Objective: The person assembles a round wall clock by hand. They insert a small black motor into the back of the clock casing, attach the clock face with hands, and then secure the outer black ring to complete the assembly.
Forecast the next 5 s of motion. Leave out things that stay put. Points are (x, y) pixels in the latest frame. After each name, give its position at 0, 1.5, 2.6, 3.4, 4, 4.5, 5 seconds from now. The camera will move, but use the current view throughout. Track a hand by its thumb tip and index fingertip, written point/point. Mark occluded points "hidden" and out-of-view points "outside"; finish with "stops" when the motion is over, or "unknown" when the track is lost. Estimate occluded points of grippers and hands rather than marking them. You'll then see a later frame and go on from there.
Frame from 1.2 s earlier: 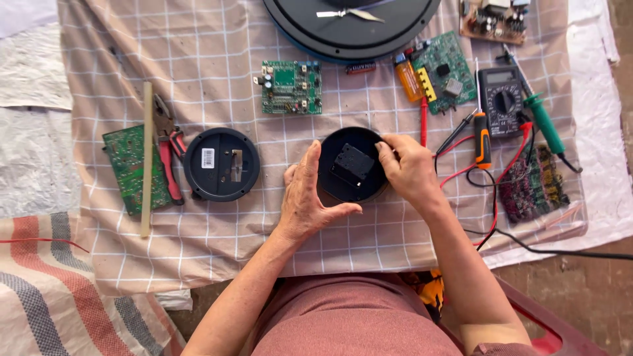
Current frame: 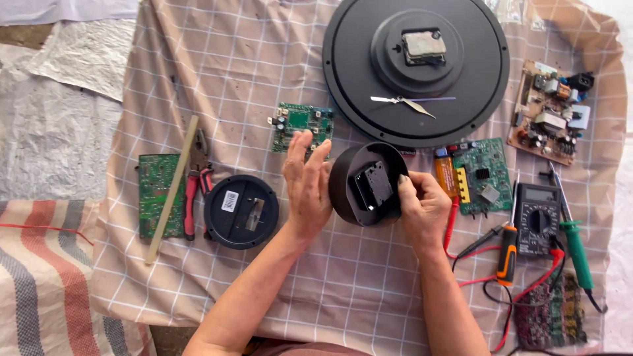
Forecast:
small round black clock: (369, 184) (376, 196) (382, 180) (372, 182) (360, 191) (360, 176) (369, 185)
left hand: (326, 165)/(329, 144) (350, 194)/(347, 161) (355, 192)/(342, 162) (344, 181)/(331, 159) (297, 164)/(350, 186) (332, 182)/(346, 170) (350, 199)/(356, 180)
right hand: (405, 176)/(401, 174) (397, 205)/(395, 168) (395, 194)/(409, 168) (395, 197)/(417, 176) (390, 200)/(385, 197) (383, 192)/(383, 193) (431, 170)/(413, 158)

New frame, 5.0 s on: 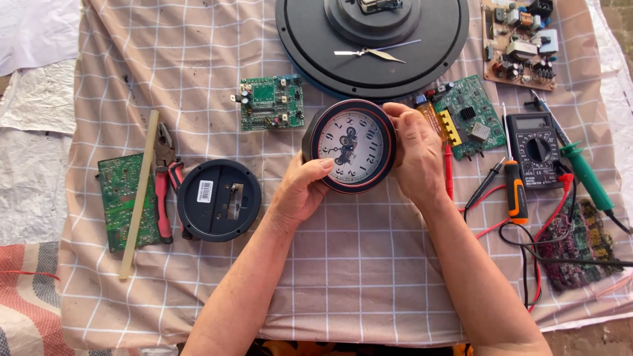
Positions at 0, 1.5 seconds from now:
right hand: (411, 111)/(391, 107) (513, 113)/(513, 108)

